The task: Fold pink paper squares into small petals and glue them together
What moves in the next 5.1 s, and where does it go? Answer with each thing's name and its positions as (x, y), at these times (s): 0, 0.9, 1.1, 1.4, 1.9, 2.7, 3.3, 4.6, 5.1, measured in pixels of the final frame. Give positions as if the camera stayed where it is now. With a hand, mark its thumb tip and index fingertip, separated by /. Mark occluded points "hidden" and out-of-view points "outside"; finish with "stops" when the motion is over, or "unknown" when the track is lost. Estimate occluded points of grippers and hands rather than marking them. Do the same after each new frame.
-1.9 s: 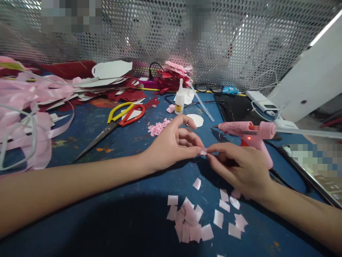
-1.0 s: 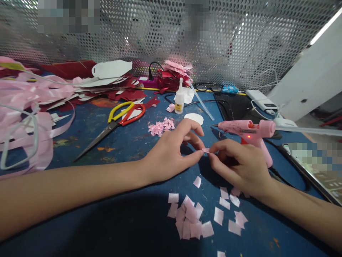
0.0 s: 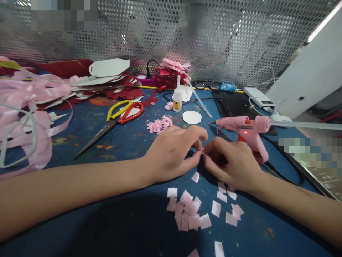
left hand: (198, 151)/(204, 143) (198, 150)/(203, 141) (197, 150)/(203, 142) (198, 149)/(202, 142) (197, 150)/(202, 140) (197, 149)/(203, 140) (197, 150)/(203, 140) (197, 152)/(207, 131) (197, 152)/(207, 131)
right hand: (205, 154)/(208, 155) (204, 153)/(205, 152) (204, 153)/(205, 152) (205, 151)/(205, 149) (204, 150)/(205, 149) (206, 149)/(208, 150) (206, 150)/(206, 149) (205, 152)/(205, 152) (205, 153)/(206, 152)

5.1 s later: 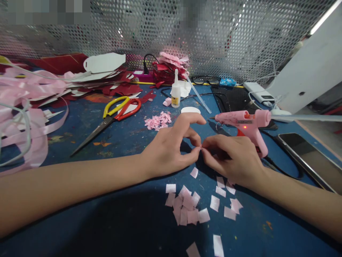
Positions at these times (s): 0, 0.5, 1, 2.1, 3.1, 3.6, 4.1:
small pink paper square folded into a petal: (201, 148) (202, 144) (201, 138) (207, 138) (147, 120) hidden hidden
small pink paper square folded into a petal: hidden hidden hidden (215, 160) (215, 160) (215, 160) (210, 141)
left hand: (195, 148)/(204, 126) (197, 146)/(201, 123) (198, 142)/(196, 122) (194, 142)/(199, 138) (201, 158)/(206, 152) (201, 158)/(207, 151) (201, 147)/(206, 148)
right hand: (203, 149)/(204, 148) (205, 147)/(206, 146) (208, 146)/(213, 143) (209, 141)/(213, 138) (144, 123)/(165, 133) (215, 154)/(216, 153) (210, 145)/(214, 151)

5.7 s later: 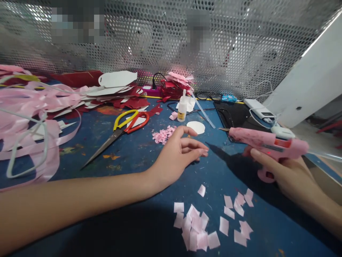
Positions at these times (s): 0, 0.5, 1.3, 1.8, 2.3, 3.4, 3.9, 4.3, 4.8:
small pink paper square folded into a petal: (205, 153) (204, 150) (206, 151) (208, 151) (207, 150) (206, 149) (209, 154) (209, 157) (212, 163)
pink hot glue gun: hidden (267, 147) (265, 159) (264, 160) (264, 159) (260, 158) (256, 151) (252, 145) (252, 145)
left hand: (207, 151)/(195, 138) (208, 149)/(194, 136) (210, 153)/(192, 134) (208, 151)/(193, 134) (208, 151)/(192, 134) (207, 148)/(190, 133) (211, 155)/(194, 136) (213, 158)/(195, 138) (219, 165)/(201, 142)

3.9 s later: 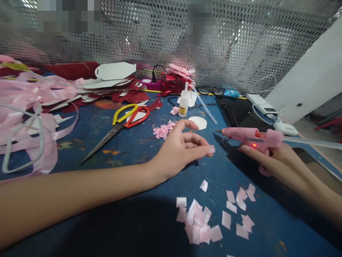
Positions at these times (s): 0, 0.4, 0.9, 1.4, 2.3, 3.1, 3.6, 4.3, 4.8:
small pink paper square folded into a petal: (212, 149) (212, 152) (215, 159) (218, 165) (221, 163) (217, 167) stops
pink hot glue gun: (260, 145) (256, 139) stops
left hand: (214, 150)/(196, 131) (216, 153)/(197, 133) (222, 160)/(204, 137) (221, 171)/(209, 143) (221, 168)/(216, 149) (212, 168)/(219, 156) stops

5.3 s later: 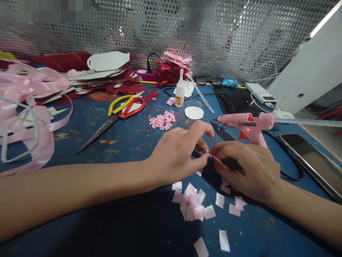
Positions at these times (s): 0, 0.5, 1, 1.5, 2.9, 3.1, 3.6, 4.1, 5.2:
small pink paper square folded into a petal: (210, 153) (211, 152) (212, 152) (212, 153) (200, 139) (172, 122) (171, 117) (168, 117) hidden
left hand: (203, 154)/(211, 139) (204, 153)/(211, 139) (205, 154)/(213, 141) (205, 154)/(212, 140) (193, 139)/(196, 128) (169, 123)/(170, 115) (169, 117)/(168, 116) (168, 115)/(166, 113) (167, 110)/(162, 108)
right hand: (221, 153)/(220, 161) (222, 151)/(221, 162) (223, 152)/(222, 162) (220, 151)/(224, 162) (238, 169)/(238, 167) (304, 186)/(313, 185) outside outside outside/(339, 167)

